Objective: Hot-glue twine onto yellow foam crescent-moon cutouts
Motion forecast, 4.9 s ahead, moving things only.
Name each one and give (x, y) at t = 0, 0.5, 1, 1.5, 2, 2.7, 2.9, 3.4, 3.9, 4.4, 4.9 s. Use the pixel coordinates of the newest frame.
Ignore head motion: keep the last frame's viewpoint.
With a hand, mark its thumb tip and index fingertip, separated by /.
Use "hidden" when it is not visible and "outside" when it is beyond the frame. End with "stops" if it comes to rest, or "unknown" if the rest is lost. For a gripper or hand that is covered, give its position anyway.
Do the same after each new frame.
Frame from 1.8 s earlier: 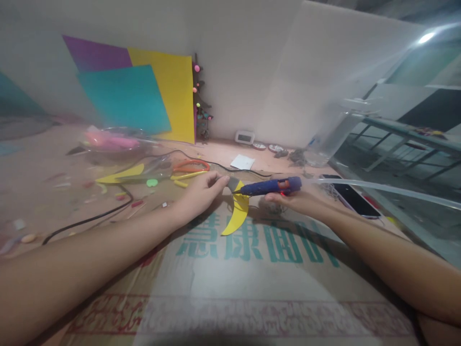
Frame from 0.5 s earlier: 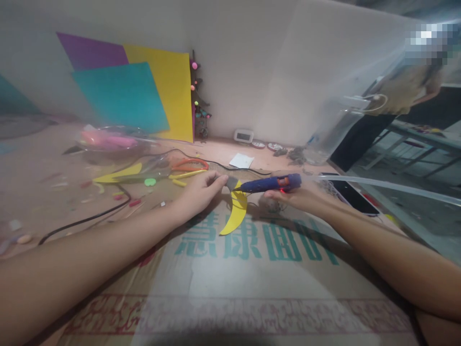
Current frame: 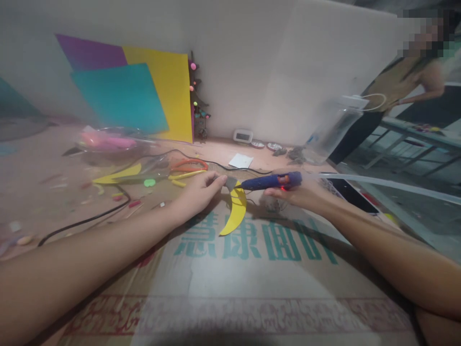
blue hot glue gun: (274, 182) (276, 179) (277, 177) (283, 161) (269, 147) (256, 148) stops
piece of brown twine: (245, 203) (245, 203) (245, 203) (245, 203) (245, 203) (245, 203) (245, 203) (245, 203) (246, 205) (244, 197) (245, 193)
left hand: (228, 177)/(222, 190) (228, 177)/(224, 189) (228, 178)/(224, 189) (229, 178)/(221, 192) (229, 180)/(223, 193) (231, 180)/(224, 194) (231, 180)/(225, 193) (228, 178)/(224, 190) (226, 174)/(221, 187) (232, 182)/(226, 194) (234, 186)/(225, 199)
right hand: (262, 189)/(269, 188) (263, 187)/(272, 185) (266, 186)/(276, 186) (275, 166)/(277, 176) (266, 153)/(269, 157) (253, 154)/(255, 157) (258, 160)/(261, 158) (250, 193)/(244, 177) (247, 211)/(236, 193) (251, 194)/(247, 197) (252, 191)/(249, 192)

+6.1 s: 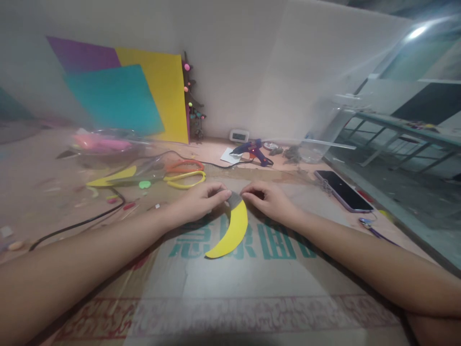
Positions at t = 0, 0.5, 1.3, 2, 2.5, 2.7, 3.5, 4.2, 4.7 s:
yellow foam crescent moon: (238, 226) (239, 209) (249, 223) (250, 221) (250, 214) (251, 214) (250, 215) (250, 190) (244, 205)
piece of brown twine: (238, 200) (236, 186) hidden hidden hidden hidden hidden hidden hidden
left hand: (233, 193)/(223, 204) (226, 181)/(219, 192) (235, 201)/(232, 200) (231, 191)/(224, 206) (230, 189)/(225, 199) (234, 194)/(229, 198) (232, 192)/(227, 202) (223, 175)/(223, 190) (231, 190)/(235, 189)
right hand: (245, 194)/(241, 197) (246, 192)/(247, 202) (241, 199)/(247, 210) (242, 198)/(249, 209) (244, 194)/(253, 205) (243, 195)/(252, 206) (242, 196)/(253, 207) (256, 190)/(258, 192) (253, 213)/(249, 219)

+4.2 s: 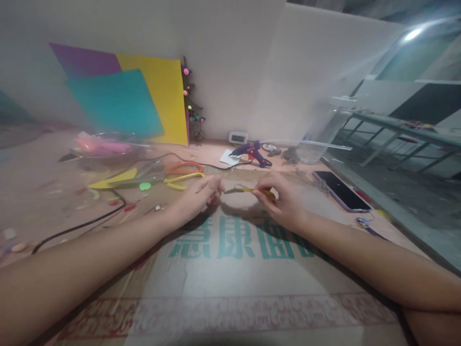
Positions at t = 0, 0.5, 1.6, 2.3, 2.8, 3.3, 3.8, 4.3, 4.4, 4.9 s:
blue hot glue gun: (251, 150) (251, 150) (251, 150) (251, 150) (251, 150) (249, 150) (278, 138) (272, 161) (282, 149) (306, 136)
yellow foam crescent moon: (249, 190) (243, 205) (240, 212) (239, 209) (249, 205) (247, 205) (247, 192) (253, 192) (253, 196) (254, 206)
left hand: (222, 176)/(222, 191) (230, 191)/(234, 190) (230, 189)/(227, 195) (227, 186)/(226, 192) (226, 188)/(227, 191) (229, 193)/(228, 194) (224, 183)/(221, 191) (227, 190)/(225, 192) (228, 191)/(225, 195) (230, 196)/(227, 200)
right hand: (254, 191)/(256, 193) (251, 213)/(248, 219) (242, 198)/(240, 198) (246, 193)/(244, 196) (263, 172)/(265, 171) (249, 161)/(253, 157) (266, 151)/(266, 158) (260, 175)/(259, 182) (268, 165)/(268, 171) (288, 152)/(285, 156)

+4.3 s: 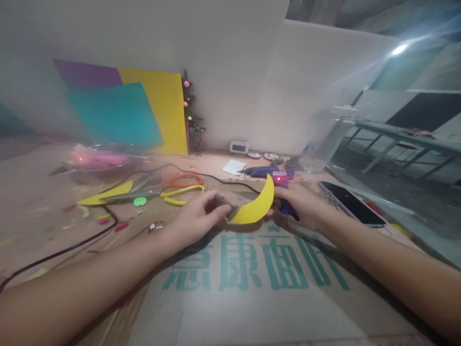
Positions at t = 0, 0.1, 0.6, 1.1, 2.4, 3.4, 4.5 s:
blue hot glue gun: (277, 175) (288, 162) (316, 150) (329, 145) (266, 212) stops
yellow foam crescent moon: (258, 209) (258, 214) (260, 225) (245, 187) (237, 191) stops
piece of brown twine: hidden hidden (254, 203) (230, 217) stops
left hand: (229, 207)/(227, 208) (230, 208)/(227, 212) (233, 213)/(229, 218) (223, 195)/(221, 198) (222, 193)/(216, 202) stops
right hand: (265, 189)/(264, 197) (273, 178)/(273, 184) (295, 166)/(292, 170) (301, 167)/(298, 162) (254, 221)/(268, 222) (252, 223)/(268, 223) (253, 218)/(269, 221)

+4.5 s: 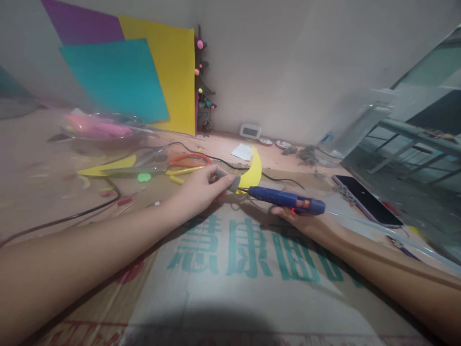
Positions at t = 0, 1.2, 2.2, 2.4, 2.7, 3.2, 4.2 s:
blue hot glue gun: (287, 201) (292, 196) (302, 195) (307, 194) (366, 148) (287, 139) (275, 145)
yellow foam crescent moon: (253, 175) (256, 175) (264, 172) (263, 171) (263, 182) (264, 187) (253, 161)
left hand: (235, 177)/(227, 185) (238, 178)/(230, 187) (238, 179)/(229, 187) (238, 177)/(229, 185) (241, 181)/(232, 189) (241, 185)/(235, 192) (236, 174)/(230, 178)
right hand: (266, 205)/(283, 210) (272, 202)/(285, 206) (279, 199)/(286, 204) (282, 199)/(288, 206) (341, 157)/(317, 166) (278, 148)/(279, 151) (252, 202)/(245, 191)

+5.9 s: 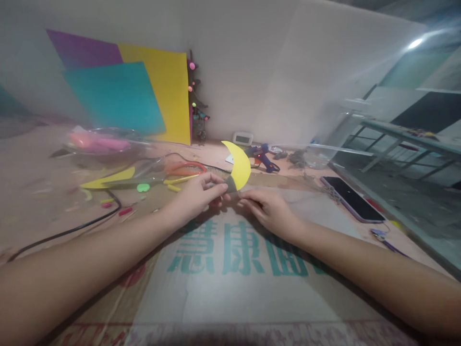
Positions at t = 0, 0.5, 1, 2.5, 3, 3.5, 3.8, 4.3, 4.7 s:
yellow foam crescent moon: (241, 169) (255, 181) (252, 198) (263, 208) (253, 175) (247, 180) (246, 181) (245, 183) (248, 179)
left hand: (231, 186)/(224, 189) (233, 198)/(230, 197) (235, 201)/(232, 200) (234, 205)/(231, 205) (234, 197)/(231, 196) (235, 199)/(232, 201) (234, 198)/(232, 203) (233, 192)/(227, 204) (230, 186)/(228, 196)
right hand: (241, 204)/(236, 204) (250, 204)/(249, 204) (253, 193)/(253, 193) unknown

